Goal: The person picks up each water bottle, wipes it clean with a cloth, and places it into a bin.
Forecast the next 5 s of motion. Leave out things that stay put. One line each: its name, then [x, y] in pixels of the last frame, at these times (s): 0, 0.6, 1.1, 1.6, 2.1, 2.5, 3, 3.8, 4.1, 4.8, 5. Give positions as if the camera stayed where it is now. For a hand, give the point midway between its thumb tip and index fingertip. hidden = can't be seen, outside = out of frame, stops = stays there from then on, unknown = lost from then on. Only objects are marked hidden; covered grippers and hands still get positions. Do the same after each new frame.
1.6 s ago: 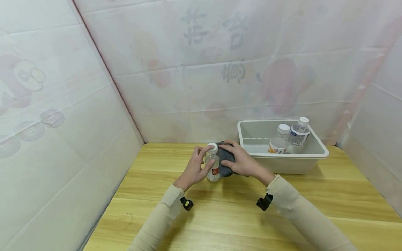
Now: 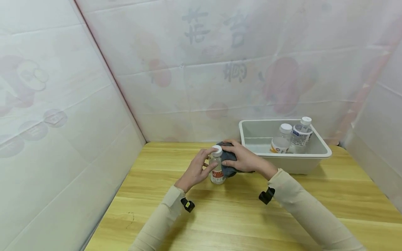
dark gray cloth: [229, 160] [229, 161] [229, 162] [229, 163] [230, 166] [230, 169] [230, 175] [231, 178] [232, 173] [234, 166] [233, 163]
right hand: [227, 155] [227, 156] [227, 157] [227, 157] [228, 161] [228, 163] [228, 168] [230, 171] [232, 165] [233, 160] [232, 157]

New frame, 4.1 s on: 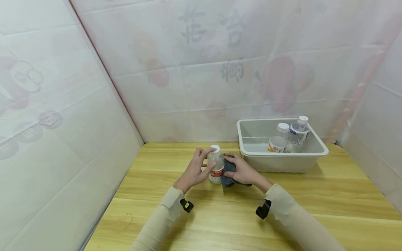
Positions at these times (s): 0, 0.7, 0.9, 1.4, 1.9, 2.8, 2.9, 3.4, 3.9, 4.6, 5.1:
dark gray cloth: [231, 173] [232, 165] [231, 163] [230, 159] [230, 159] [229, 166] [229, 167] [228, 175] [228, 178] [232, 181] [232, 184]
right hand: [230, 165] [231, 159] [229, 157] [228, 155] [228, 154] [227, 160] [227, 161] [228, 168] [228, 171] [230, 175] [231, 177]

